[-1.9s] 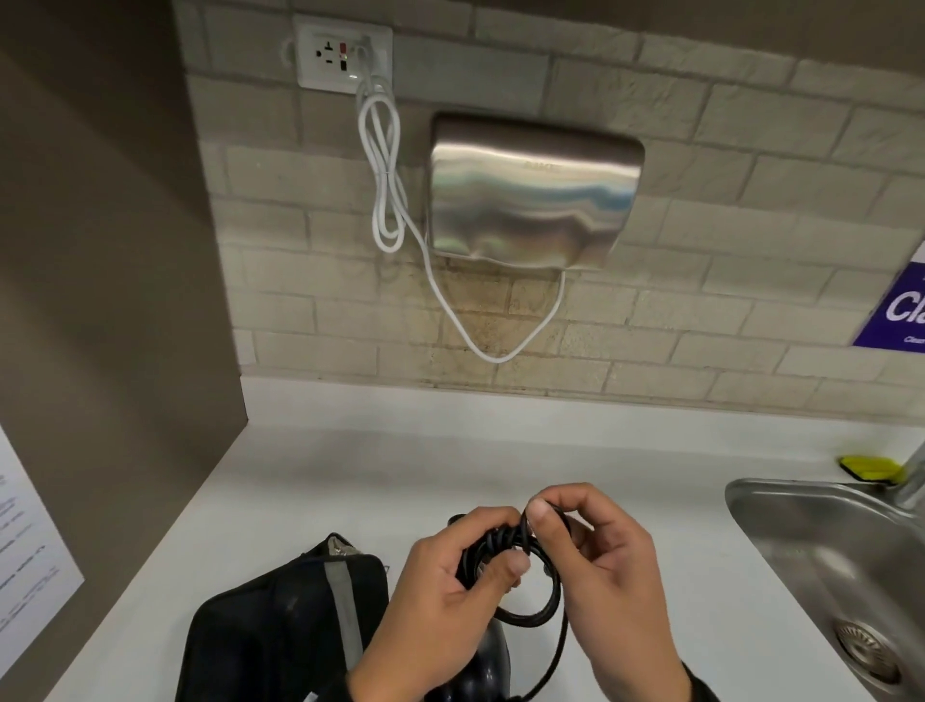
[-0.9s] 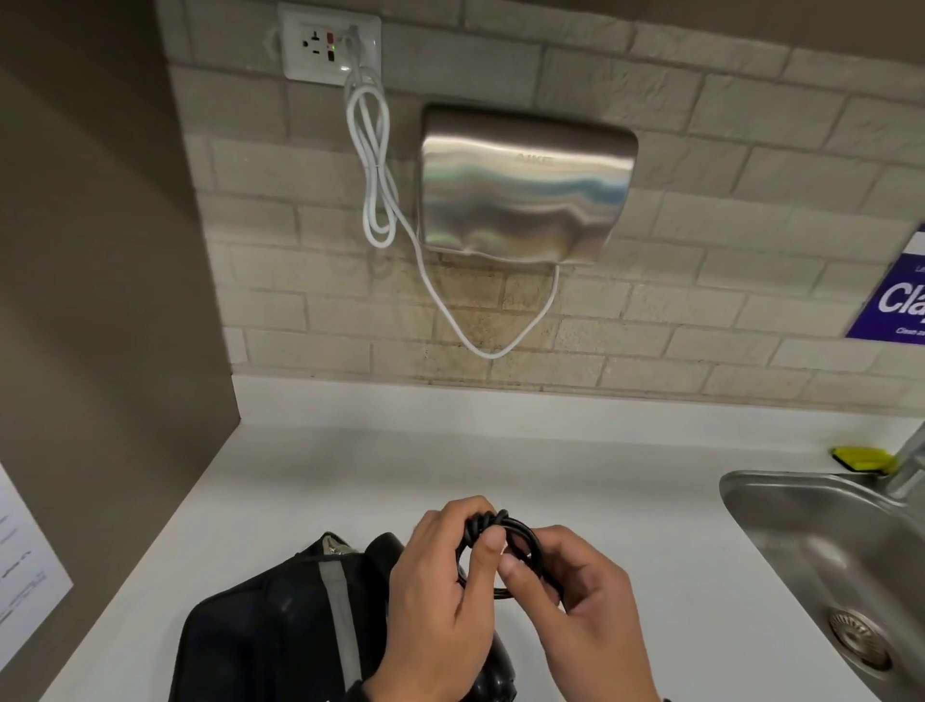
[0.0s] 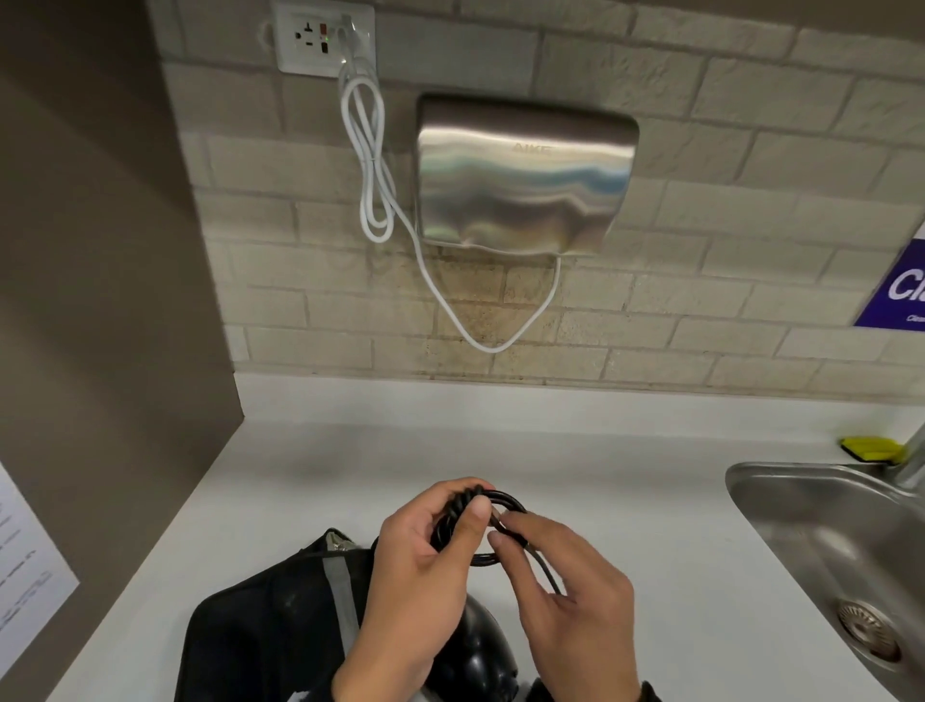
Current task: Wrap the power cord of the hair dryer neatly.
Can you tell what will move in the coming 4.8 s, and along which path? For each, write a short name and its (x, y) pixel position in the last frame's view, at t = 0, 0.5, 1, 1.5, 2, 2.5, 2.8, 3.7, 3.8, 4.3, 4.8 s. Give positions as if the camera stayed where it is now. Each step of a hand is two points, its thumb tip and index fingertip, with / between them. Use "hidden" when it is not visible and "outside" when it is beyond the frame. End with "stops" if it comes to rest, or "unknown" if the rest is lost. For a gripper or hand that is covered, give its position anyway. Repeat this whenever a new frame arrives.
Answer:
black power cord with plug: (483, 527) (466, 526) (473, 525) (477, 516) (488, 522) (497, 535) (495, 543) (489, 550) (486, 545) (491, 528) (495, 525)
left hand: (486, 498)/(501, 491) (467, 493)/(476, 481) (482, 497)/(489, 483) (470, 487)/(483, 478) (485, 493)/(505, 490) (498, 509)/(506, 498) (499, 517)/(505, 503) (494, 517)/(499, 511) (487, 512)/(493, 511) (502, 503)/(504, 499) (513, 517)/(516, 499)
right hand: (495, 547)/(494, 527) (469, 543)/(467, 528) (505, 536)/(490, 567) (621, 649)/(566, 646) (654, 500)/(618, 526) (519, 599)/(524, 579) (540, 544)/(531, 546) (540, 534)/(498, 513) (521, 572)/(491, 523) (500, 556)/(512, 532) (513, 543)/(509, 515)

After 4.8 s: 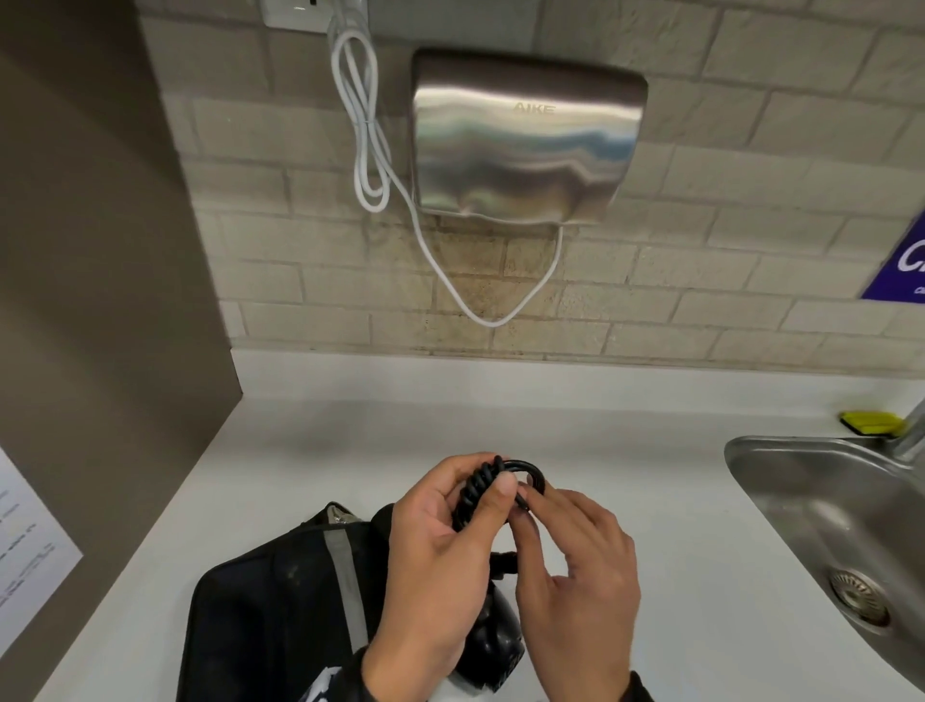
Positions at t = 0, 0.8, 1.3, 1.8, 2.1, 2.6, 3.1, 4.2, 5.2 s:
black power cord with plug: (496, 496) (490, 486) (496, 491) (500, 512) (519, 545) (506, 531) (500, 522) (497, 503) (500, 509)
left hand: (513, 488)/(517, 470) (497, 450)/(503, 439) (496, 459)/(506, 438) (522, 487)/(528, 476) (551, 534)/(543, 504) (519, 502)/(514, 481) (514, 491)/(512, 445) (507, 488)/(516, 473) (498, 472)/(516, 460)
right hand: (514, 514)/(509, 487) (596, 592)/(550, 598) (635, 489)/(612, 531) (554, 526)/(543, 524) (558, 483)/(551, 498) (557, 482)/(516, 513) (514, 546)/(510, 548) (501, 535)/(486, 505) (585, 573)/(543, 531)

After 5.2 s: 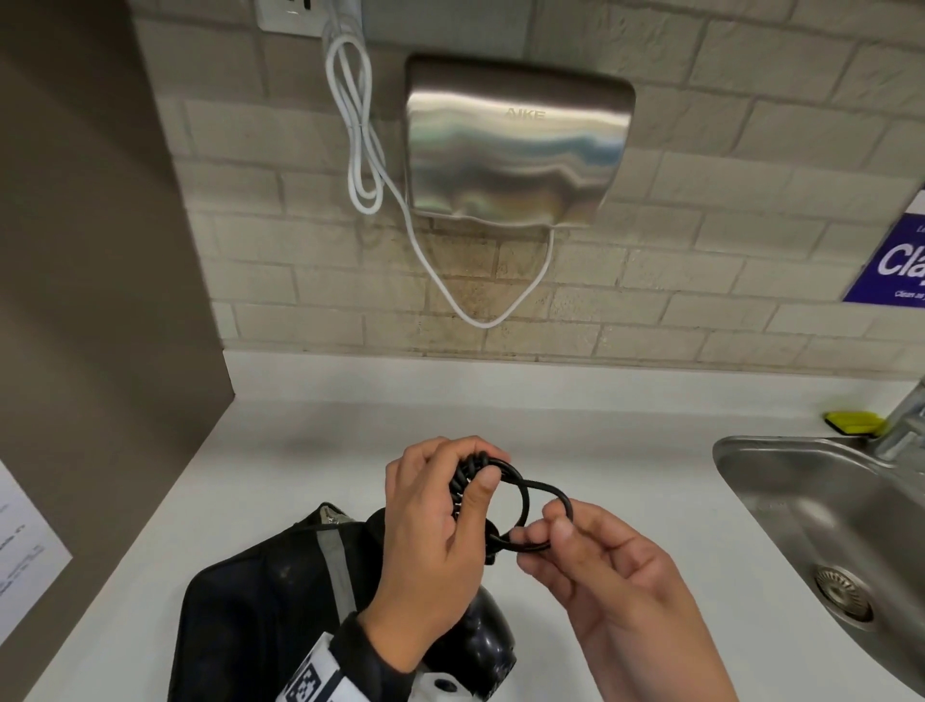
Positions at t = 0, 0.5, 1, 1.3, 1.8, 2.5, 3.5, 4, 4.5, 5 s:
black power cord with plug: (491, 504) (481, 509) (492, 534) (490, 536) (477, 523) (473, 508) (465, 504) (469, 507) (471, 512) (484, 527)
left hand: (490, 468)/(507, 457) (483, 472)/(503, 471) (537, 530)/(523, 494) (526, 514)/(522, 484) (500, 494)/(500, 464) (501, 485)/(490, 459) (496, 490)/(493, 465) (484, 473)/(482, 455) (476, 469)/(485, 465) (527, 529)/(510, 477)
right hand: (573, 562)/(533, 525) (584, 505)/(549, 497) (573, 494)/(555, 504) (551, 465)/(548, 459) (489, 562)/(495, 508) (488, 524)/(513, 502) (481, 513)/(472, 530) (487, 558)/(508, 566) (572, 547)/(535, 519) (593, 511)/(546, 524)

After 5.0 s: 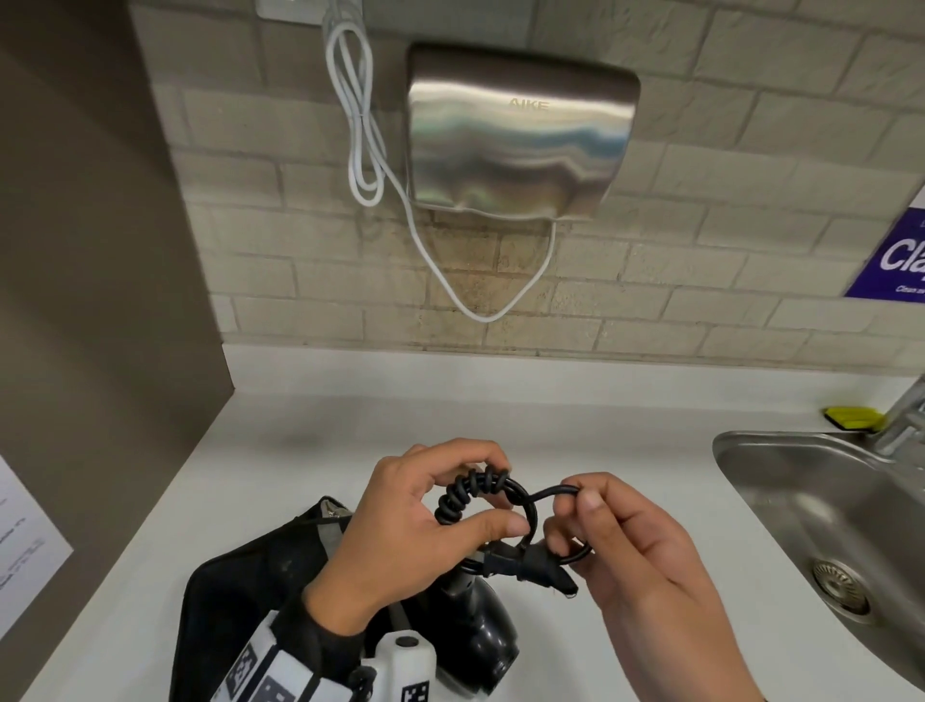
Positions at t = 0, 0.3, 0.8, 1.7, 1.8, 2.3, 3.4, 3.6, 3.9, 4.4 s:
black power cord with plug: (487, 521) (484, 519) (481, 520) (484, 544) (487, 542) (495, 541) (493, 529) (499, 537) (503, 552) (492, 552)
left hand: (530, 523)/(513, 471) (523, 508)/(508, 466) (505, 502)/(499, 468) (515, 524)/(499, 494) (516, 517)/(501, 490) (529, 519)/(508, 486) (507, 485)/(494, 475) (509, 499)/(504, 451) (523, 517)/(533, 496) (540, 553)/(532, 508)
right hand: (598, 506)/(550, 518) (589, 496)/(546, 524) (564, 509)/(557, 504) (506, 559)/(478, 503) (508, 556)/(482, 498) (524, 541)/(560, 527) (570, 592)/(554, 538) (610, 593)/(575, 530) (671, 602)/(613, 531) (675, 539)/(613, 491)

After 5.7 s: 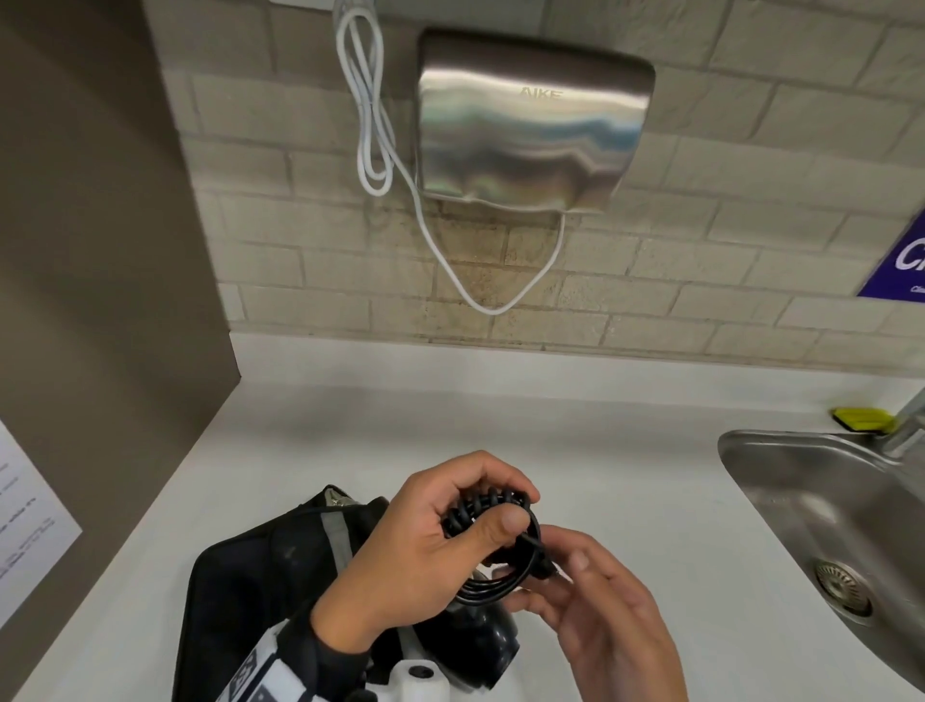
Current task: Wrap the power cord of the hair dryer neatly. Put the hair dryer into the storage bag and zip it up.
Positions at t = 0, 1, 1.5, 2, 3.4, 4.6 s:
black hair dryer: (467, 637) (467, 637) (540, 569) (598, 516) hidden (788, 509)
black power cord with plug: (491, 546) (503, 619) (516, 666) (453, 672) hidden (496, 594)
black zippered storage bag: (270, 585) (270, 585) (270, 585) (270, 585) (338, 615) (336, 552)
left hand: (527, 506)/(534, 494) (554, 640)/(562, 578) (534, 674)/(543, 663) (436, 687)/(466, 665) (336, 418)/(343, 402) (349, 352)/(355, 348)
right hand: (570, 580)/(518, 546) (510, 626)/(491, 625) unknown

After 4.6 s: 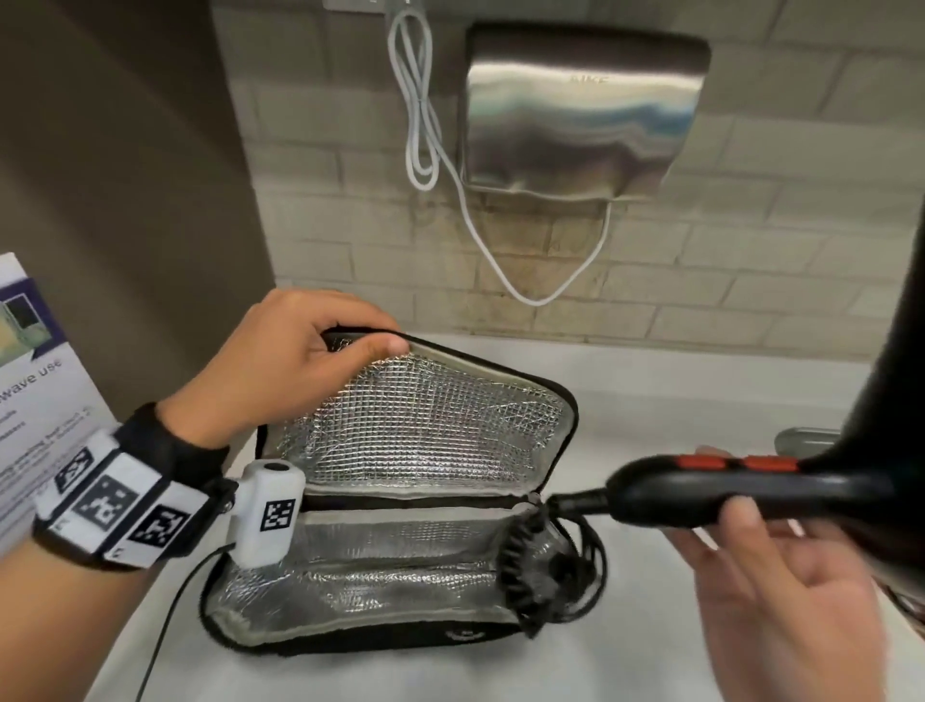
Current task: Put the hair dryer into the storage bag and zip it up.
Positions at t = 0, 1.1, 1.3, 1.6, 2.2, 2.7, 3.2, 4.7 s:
black hair dryer: (860, 478) (553, 479) (489, 455) (421, 503) (457, 484) (451, 481) hidden hidden
black zippered storage bag: (397, 521) (430, 536) (415, 537) (441, 517) (465, 523) (469, 538) (468, 534) (483, 553)
left hand: (407, 337)/(411, 335) (413, 343)/(419, 332) (417, 333)/(421, 329) (428, 316)/(432, 312) (426, 570)/(416, 510) (368, 593)/(375, 599) (364, 615)/(393, 588) (579, 497)/(557, 489)
right hand: (755, 516)/(736, 454) (520, 557)/(512, 517) (506, 548)/(509, 515) (481, 573)/(469, 518) (497, 556)/(498, 509) (500, 542)/(495, 499) (494, 572)/(505, 511) (609, 502)/(584, 495)

